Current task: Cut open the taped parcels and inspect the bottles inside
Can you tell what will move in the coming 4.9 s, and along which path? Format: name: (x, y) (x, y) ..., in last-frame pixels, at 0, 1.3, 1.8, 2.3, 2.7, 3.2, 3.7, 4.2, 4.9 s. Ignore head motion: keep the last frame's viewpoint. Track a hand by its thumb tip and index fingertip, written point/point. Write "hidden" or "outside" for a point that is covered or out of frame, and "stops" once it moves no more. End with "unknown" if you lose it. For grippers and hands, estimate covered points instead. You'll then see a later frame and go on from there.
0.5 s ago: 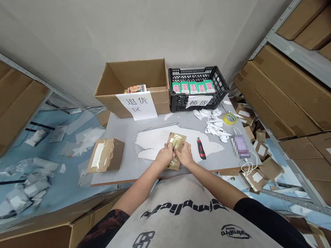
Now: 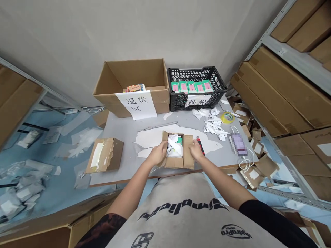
small taped cardboard parcel: (176, 150) (178, 137) (181, 149) (182, 146) stops
red and black utility knife: (200, 145) (200, 145) (200, 145) (200, 144) (191, 144) (184, 148) (184, 149) (186, 154) (189, 161)
left hand: (164, 149)/(168, 141) (171, 150)/(167, 139) (176, 152)/(174, 147) unknown
right hand: (189, 145)/(189, 142) (195, 135)/(187, 134) (188, 150)/(187, 148) (200, 149)/(202, 146) (195, 150)/(193, 142) (187, 155)/(185, 144) (185, 156)/(185, 146) (188, 161)/(188, 153) (193, 166)/(191, 161)

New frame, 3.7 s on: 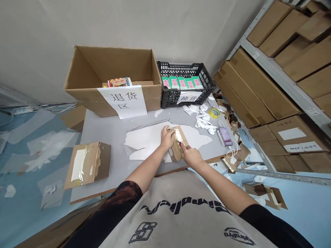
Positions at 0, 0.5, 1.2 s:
red and black utility knife: (183, 147) (186, 152) (190, 158)
right hand: (183, 153)/(182, 143) (188, 158)/(186, 150) (193, 162)/(189, 158)

